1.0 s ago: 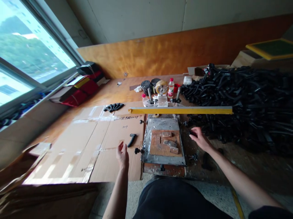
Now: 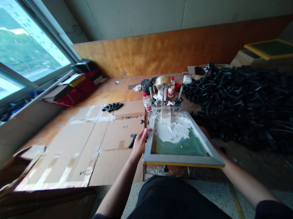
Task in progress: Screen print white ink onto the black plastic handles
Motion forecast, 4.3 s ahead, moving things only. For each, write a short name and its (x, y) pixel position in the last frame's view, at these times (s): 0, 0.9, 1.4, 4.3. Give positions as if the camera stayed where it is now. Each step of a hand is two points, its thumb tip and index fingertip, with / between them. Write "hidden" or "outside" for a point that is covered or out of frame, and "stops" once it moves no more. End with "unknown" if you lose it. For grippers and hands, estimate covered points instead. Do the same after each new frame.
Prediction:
ink-covered squeegee block: (166, 114) (164, 139) (165, 113) (165, 113)
left hand: (147, 130)/(151, 130) (154, 141)/(152, 137) (142, 124)/(151, 126) (148, 133)/(152, 132)
right hand: (188, 129)/(185, 128) (171, 142)/(167, 143) (185, 105)/(184, 104) (195, 124)/(190, 122)

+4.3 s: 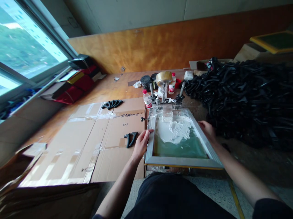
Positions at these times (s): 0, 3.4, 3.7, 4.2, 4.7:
ink-covered squeegee block: (168, 113) (168, 113) (167, 118) (167, 136) (166, 109)
left hand: (149, 132)/(153, 130) (149, 133)/(153, 131) (154, 143)/(152, 136) (154, 142)/(152, 136) (148, 132)/(152, 130)
right hand: (197, 122)/(191, 119) (195, 118)/(191, 116) (169, 122)/(168, 116) (174, 138)/(170, 140) (181, 107)/(180, 102)

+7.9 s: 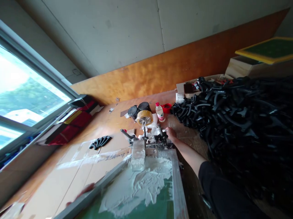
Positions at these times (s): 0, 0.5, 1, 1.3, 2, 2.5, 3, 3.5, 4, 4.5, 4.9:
white wiping cloth: (163, 133) (168, 130) (154, 165) (140, 201) (139, 201) (137, 201) (141, 203) outside hidden hidden hidden
black plastic handle: hidden hidden (147, 212) (147, 212) (147, 212) (147, 212) (147, 212) (147, 212) (147, 212) (147, 212) (159, 197)
right hand: (165, 133)/(164, 133) (169, 130)/(169, 129) (188, 178)/(186, 174) (146, 209)/(144, 210) (140, 207)/(142, 209) (144, 209)/(136, 201) (150, 212)/(138, 204) outside unknown

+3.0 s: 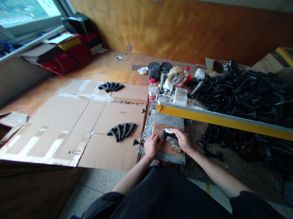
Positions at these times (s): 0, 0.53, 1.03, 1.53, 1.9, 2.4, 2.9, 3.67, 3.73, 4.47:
yellow-edged screen printing frame: (204, 114) (204, 114) (204, 114) (204, 114) (204, 114) (204, 114) (204, 114) (181, 141) (175, 139) (172, 136)
ink-covered squeegee block: (181, 96) (181, 96) (181, 96) (181, 96) (181, 96) (181, 96) (181, 96) (181, 96) (181, 96) (170, 137)
white wiping cloth: (169, 131) (170, 147) hidden hidden hidden hidden hidden hidden hidden hidden
black plastic handle: (169, 135) (169, 135) (169, 135) (169, 135) (184, 131) (205, 138) (206, 139) hidden hidden hidden
left hand: (162, 140)/(159, 141) (162, 140)/(159, 141) (161, 140)/(158, 142) (163, 139)/(160, 141) (162, 139)/(159, 142) (158, 138)/(156, 143) (146, 128)/(146, 131) (154, 134)/(155, 130) (155, 138)/(153, 130) (154, 139)/(152, 132)
right hand: (176, 136)/(167, 131) (176, 144)/(169, 143) unknown

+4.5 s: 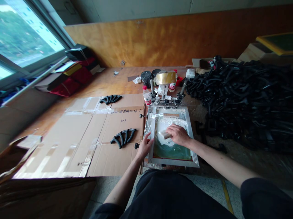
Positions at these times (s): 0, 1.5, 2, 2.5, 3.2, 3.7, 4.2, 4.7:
yellow-edged screen printing frame: (172, 135) (190, 108) (190, 108) (190, 108) (190, 108) (190, 108) (190, 108) (172, 133)
ink-covered squeegee block: (166, 134) (166, 97) stops
black plastic handle: (132, 135) (132, 135) (132, 135) (131, 133) (115, 109) stops
black plastic handle: (127, 136) (127, 136) (127, 136) (126, 134) (111, 109) stops
black plastic handle: (122, 138) (122, 138) (122, 138) (121, 135) (107, 110) stops
black plastic handle: (117, 141) (117, 141) (117, 141) (117, 138) (103, 110) stops
black plastic handle: hidden (109, 147) (110, 145) (111, 143) (98, 112) (100, 109) stops
black plastic handle: (217, 148) (208, 153) (174, 133) (163, 134) (166, 134) (167, 135) (165, 136) hidden
left hand: (153, 139)/(151, 134) (114, 142)/(118, 147) unknown
right hand: (171, 137)/(168, 138) (212, 145)/(212, 147) (180, 135)/(175, 132) (164, 135)/(161, 136) (130, 150)/(125, 140) (126, 149)/(123, 140) (159, 144)/(156, 134) (196, 122)/(192, 120)

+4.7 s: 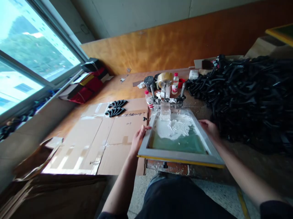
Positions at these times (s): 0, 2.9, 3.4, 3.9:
yellow-edged screen printing frame: (176, 135) (190, 106) (183, 132) (183, 135)
left hand: (145, 127)/(151, 128) (139, 109)/(149, 111) (143, 126)/(151, 128) (146, 129)/(152, 130)
right hand: (196, 124)/(192, 121) (171, 140)/(167, 136) (163, 139)/(163, 136) (195, 117)/(194, 114)

